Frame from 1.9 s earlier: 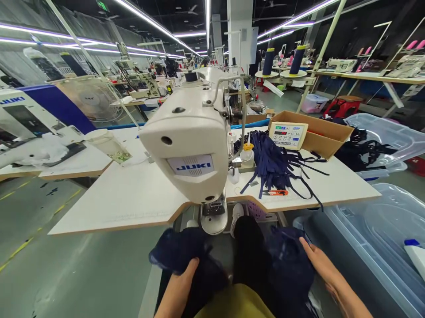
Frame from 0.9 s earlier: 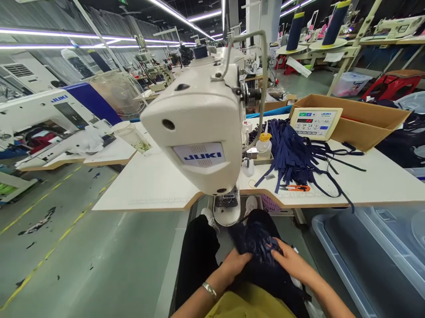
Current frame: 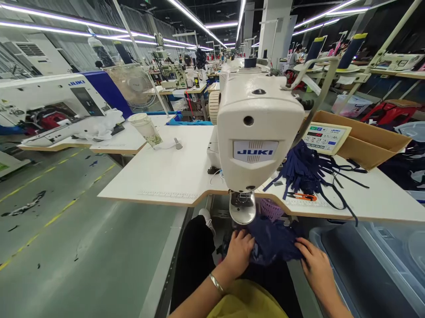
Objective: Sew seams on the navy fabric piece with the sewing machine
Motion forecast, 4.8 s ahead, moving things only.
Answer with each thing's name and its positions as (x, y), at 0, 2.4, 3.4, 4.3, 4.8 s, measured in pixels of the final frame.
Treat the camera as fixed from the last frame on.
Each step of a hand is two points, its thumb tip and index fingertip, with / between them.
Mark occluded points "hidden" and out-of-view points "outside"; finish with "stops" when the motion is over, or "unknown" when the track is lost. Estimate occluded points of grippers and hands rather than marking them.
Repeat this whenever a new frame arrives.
navy fabric piece: (272, 242) (257, 235) (252, 222) stops
left hand: (250, 260)/(257, 245) (250, 236)/(249, 240) (245, 222)/(247, 207) (248, 217)/(247, 202) (247, 215)/(246, 202)
right hand: (304, 262)/(291, 248) (256, 231)/(252, 231) (255, 197)/(258, 200) (255, 195)/(258, 207) (254, 196)/(253, 202)

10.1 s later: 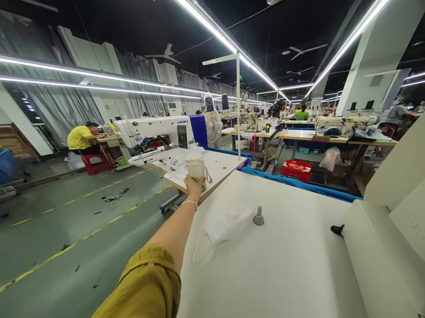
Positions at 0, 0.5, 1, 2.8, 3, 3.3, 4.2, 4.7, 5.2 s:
left hand: (203, 178)/(193, 176) (197, 214)/(202, 213) unknown

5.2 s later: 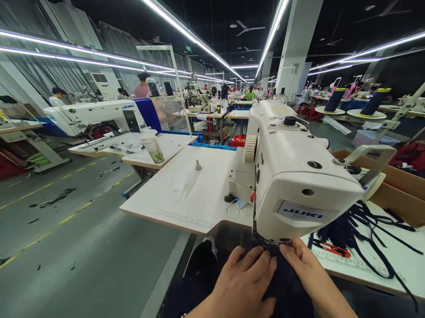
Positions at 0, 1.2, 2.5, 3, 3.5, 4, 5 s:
navy fabric piece: (282, 284) (279, 272) (280, 267) (280, 268) (279, 275) (195, 302) (190, 297)
left hand: (278, 300)/(277, 262) (284, 280)/(272, 249) (287, 278)/(271, 250) (284, 278)/(271, 249) (273, 277)/(276, 254) (171, 308)/(195, 286) unknown
right hand: (279, 242)/(277, 239) (276, 238)/(274, 240) (276, 241)/(273, 240) (276, 240)/(274, 240) (286, 243)/(285, 241) (312, 317)/(312, 304) outside/(339, 317)

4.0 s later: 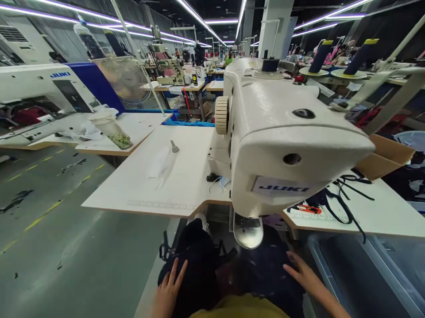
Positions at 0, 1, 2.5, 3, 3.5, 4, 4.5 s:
navy fabric piece: (269, 268) (291, 268) (261, 252) (261, 245) stops
right hand: (287, 262)/(287, 252) (315, 267)/(309, 265) (259, 221)/(260, 223) (258, 211)/(261, 216) (259, 212)/(259, 220) (258, 212)/(257, 218) (257, 214)/(257, 214)

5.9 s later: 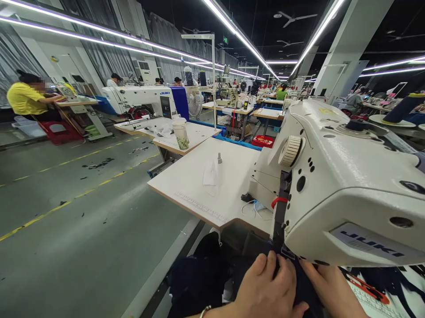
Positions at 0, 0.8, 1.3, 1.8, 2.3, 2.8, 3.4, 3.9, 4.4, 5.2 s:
navy fabric piece: (299, 286) (217, 269) (195, 287) (196, 278) stops
navy fabric piece: hidden hidden outside outside (293, 297) (292, 296) (295, 292) (299, 292) (301, 288) (302, 285)
left hand: (313, 306)/(292, 263) (224, 289)/(245, 291) (188, 300)/(202, 272) (290, 316)/(290, 306) outside/(299, 280) (287, 289)/(290, 266) (296, 288)/(290, 263) (299, 290)/(290, 263) (299, 292)/(289, 261) (303, 293)/(288, 261)

